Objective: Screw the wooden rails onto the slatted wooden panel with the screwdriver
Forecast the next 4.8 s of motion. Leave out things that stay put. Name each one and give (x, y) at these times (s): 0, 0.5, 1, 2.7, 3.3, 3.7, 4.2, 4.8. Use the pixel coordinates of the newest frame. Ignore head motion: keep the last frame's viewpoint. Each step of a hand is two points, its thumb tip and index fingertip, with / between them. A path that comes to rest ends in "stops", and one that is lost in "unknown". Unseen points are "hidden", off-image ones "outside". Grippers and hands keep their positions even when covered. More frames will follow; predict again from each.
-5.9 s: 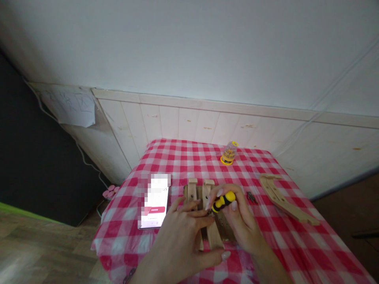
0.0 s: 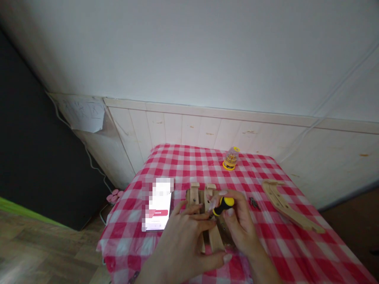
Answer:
right hand: (229, 208)/(219, 197) (235, 203)/(218, 192) unknown

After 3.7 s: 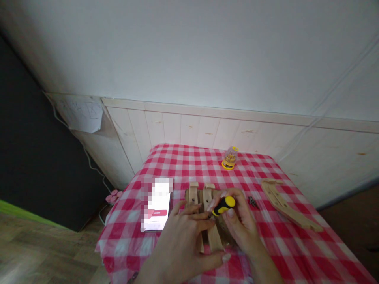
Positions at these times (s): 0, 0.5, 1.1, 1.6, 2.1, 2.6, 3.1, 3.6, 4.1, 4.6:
yellow and black screwdriver: (223, 206) (223, 203) (223, 206) (219, 205) (219, 206) (218, 206) (217, 206) (216, 205) (217, 203) (220, 199)
left hand: (224, 255)/(220, 236) (225, 256)/(219, 237) (223, 258)/(220, 239) (226, 259)/(222, 231) (225, 258)/(218, 239) (226, 259)/(219, 239) (224, 256)/(221, 236) (229, 256)/(220, 234) (232, 255)/(217, 236) (232, 260)/(218, 231)
right hand: (229, 208)/(221, 199) (231, 200)/(216, 181) (225, 208)/(221, 194) (226, 207)/(219, 189) unknown

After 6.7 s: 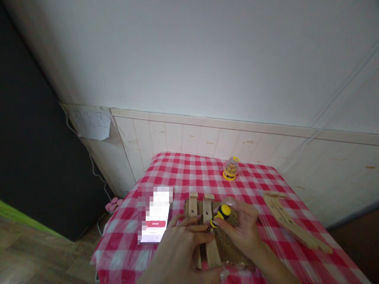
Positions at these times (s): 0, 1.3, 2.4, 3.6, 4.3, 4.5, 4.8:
right hand: (216, 216)/(221, 205) (218, 218)/(205, 204) (223, 215)/(208, 206) (218, 216)/(216, 205) (217, 216)/(206, 200) (216, 213)/(209, 199) (211, 217)/(211, 202)

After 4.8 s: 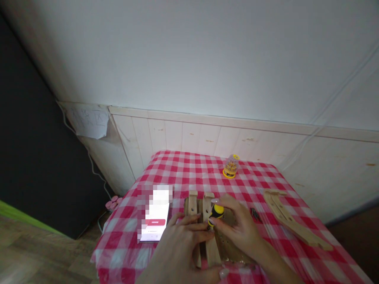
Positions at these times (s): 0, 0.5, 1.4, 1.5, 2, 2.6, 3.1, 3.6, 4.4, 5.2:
yellow and black screwdriver: (216, 215) (220, 215) (221, 220) (221, 220) (216, 218) (216, 219) (214, 216) (219, 214) (220, 216) (214, 215)
right hand: (211, 216)/(211, 200) (211, 216)/(212, 208) (216, 224)/(216, 215) (215, 224)/(217, 214) (222, 221)/(209, 198) (214, 217)/(208, 206) (220, 212)/(206, 199) (214, 215)/(212, 202) (215, 218)/(210, 204) (219, 213)/(209, 199)

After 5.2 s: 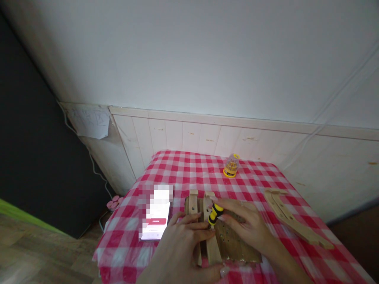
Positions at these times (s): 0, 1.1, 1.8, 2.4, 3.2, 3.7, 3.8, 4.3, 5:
right hand: (219, 212)/(210, 198) (220, 215)/(210, 205) (216, 218)/(210, 203) (214, 213)/(214, 199) (218, 216)/(216, 203) (218, 222)/(206, 204) (220, 216)/(207, 201) (220, 219)/(218, 206) (221, 216)/(210, 208)

